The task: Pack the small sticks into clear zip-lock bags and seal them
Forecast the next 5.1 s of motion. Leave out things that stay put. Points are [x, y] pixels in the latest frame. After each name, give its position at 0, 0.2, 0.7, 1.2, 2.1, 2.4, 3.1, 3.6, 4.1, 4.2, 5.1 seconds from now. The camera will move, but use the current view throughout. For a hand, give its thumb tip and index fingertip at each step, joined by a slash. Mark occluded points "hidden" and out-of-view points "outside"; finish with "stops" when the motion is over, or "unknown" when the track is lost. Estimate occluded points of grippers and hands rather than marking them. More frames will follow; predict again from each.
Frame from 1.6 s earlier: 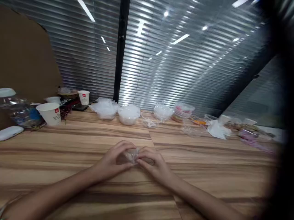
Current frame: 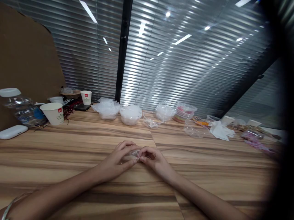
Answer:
small clear zip-lock bag containing a stick: [132, 155] [132, 164] [129, 169] [130, 174] [136, 168] [132, 162] [136, 154] [138, 142] [136, 143] [137, 143] [136, 146]
left hand: [136, 160]/[142, 149] [136, 161]/[141, 150] [134, 168]/[135, 159] [136, 170]/[140, 165] [134, 166]/[141, 155] [133, 160]/[137, 150] [130, 147]/[132, 142] [129, 144]/[132, 141] [129, 145]/[130, 146] [129, 144]/[130, 145] [129, 143]/[128, 147]
right hand: [141, 158]/[139, 157] [142, 157]/[140, 156] [140, 159]/[137, 152] [140, 159]/[142, 156] [143, 153]/[143, 149] [143, 151]/[141, 148] [142, 152]/[144, 143] [146, 146]/[149, 148] [145, 148]/[141, 144] [144, 148]/[141, 145] [142, 153]/[138, 149]

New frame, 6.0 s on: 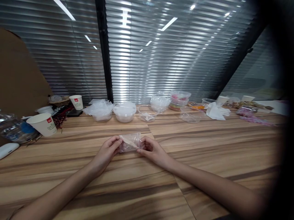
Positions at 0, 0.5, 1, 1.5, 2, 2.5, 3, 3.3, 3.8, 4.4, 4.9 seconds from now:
small clear zip-lock bag containing a stick: [130, 142] [131, 143] [133, 144] [132, 144] [132, 144] [133, 145] [135, 145] [135, 145] [133, 147] [134, 147] [138, 150]
left hand: [123, 140]/[124, 142] [124, 140]/[127, 142] [130, 149]/[133, 148] [127, 143]/[130, 144] [127, 143]/[131, 146] [127, 144]/[131, 148] [130, 148]/[128, 157] [130, 148]/[128, 156] [127, 145]/[128, 150] [129, 149]/[126, 158] [132, 155]/[128, 166]
right hand: [138, 151]/[139, 146] [139, 148]/[139, 147] [141, 144]/[141, 143] [141, 144]/[140, 145] [141, 145]/[138, 144] [141, 145]/[138, 146] [144, 140]/[143, 144] [144, 139]/[143, 141] [141, 149]/[142, 152] [141, 143]/[143, 146] [139, 152]/[142, 151]

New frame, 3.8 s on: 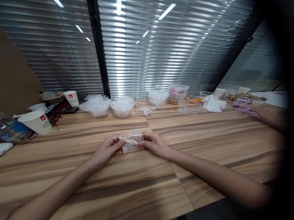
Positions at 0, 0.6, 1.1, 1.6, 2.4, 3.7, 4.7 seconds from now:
small clear zip-lock bag containing a stick: [131, 142] [133, 141] [136, 145] [138, 145] [132, 144] [131, 141] [131, 141]
left hand: [126, 140]/[127, 144] [128, 143]/[125, 153] [131, 149]/[128, 160] [133, 156]/[131, 163] [128, 148]/[127, 149] [125, 140]/[125, 142] [126, 142]/[127, 141]
right hand: [140, 144]/[140, 146] [140, 137]/[142, 140] [138, 146]/[141, 146] [137, 146]/[144, 148] [136, 154]/[137, 150] [138, 143]/[137, 144] [136, 146]/[129, 142]

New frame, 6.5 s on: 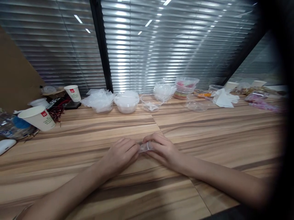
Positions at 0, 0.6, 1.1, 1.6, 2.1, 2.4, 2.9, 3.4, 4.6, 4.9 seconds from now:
small clear zip-lock bag containing a stick: [146, 147] [146, 146] [145, 142] [141, 135] [139, 134] stops
left hand: [137, 152]/[137, 154] [142, 149]/[137, 155] [140, 148]/[138, 152] [135, 137]/[135, 134] [136, 141]/[135, 128] [135, 138]/[134, 127] [131, 135]/[131, 127] stops
right hand: [147, 152]/[143, 150] [148, 146]/[144, 148] [148, 144]/[145, 146] [150, 134]/[150, 139] [150, 131]/[148, 137] [149, 134]/[151, 140] [151, 134]/[149, 138] [152, 134]/[149, 137] [150, 140]/[144, 132] [149, 141]/[145, 139]

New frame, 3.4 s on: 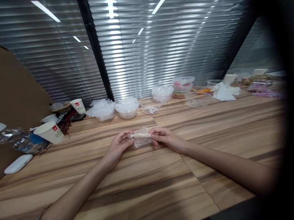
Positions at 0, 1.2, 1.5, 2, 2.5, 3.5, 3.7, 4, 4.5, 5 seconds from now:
small clear zip-lock bag containing a stick: [142, 137] [139, 137] [140, 138] [142, 140] [141, 148] [142, 159] [148, 161] [142, 146] [140, 140] [138, 144]
left hand: [134, 140]/[134, 133] [133, 137]/[132, 133] [134, 139]/[134, 134] [138, 143]/[137, 136] [139, 145]/[139, 139] [138, 142]/[142, 144] [146, 160]/[147, 156] [138, 144]/[141, 143] [136, 140]/[139, 136] [134, 141]/[136, 140]
right hand: [153, 136]/[150, 139] [151, 142]/[145, 136] [150, 143]/[147, 142] [151, 139]/[148, 141] [151, 155]/[147, 157] [148, 146]/[144, 146] [148, 147]/[144, 147] [149, 143]/[144, 132] [149, 140]/[146, 133] [148, 144]/[143, 142]

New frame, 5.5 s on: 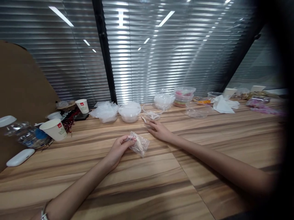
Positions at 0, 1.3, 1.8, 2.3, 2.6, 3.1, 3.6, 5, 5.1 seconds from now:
small clear zip-lock bag containing a stick: [138, 144] [138, 147] [135, 149] [137, 151] [137, 152] [137, 144] [139, 144] [140, 147] [141, 148]
small pale stick: [144, 120] [156, 136] [154, 134] [149, 141] [147, 145] [146, 141] [146, 141] [146, 146] [147, 146]
left hand: [136, 141]/[138, 140] [135, 140]/[133, 131] [136, 142]/[136, 136] [138, 144]/[138, 139] [138, 144]/[139, 140] [136, 147]/[132, 134] [138, 146]/[135, 134] [139, 149]/[138, 138] [138, 149]/[138, 138]
right hand: [149, 129]/[145, 123] [163, 129]/[161, 133] [163, 128]/[159, 128] [157, 136]/[153, 136] [156, 139]/[151, 139] [155, 136]/[156, 140] [155, 137]/[155, 140] [151, 145]/[155, 147] [151, 146]/[155, 148]

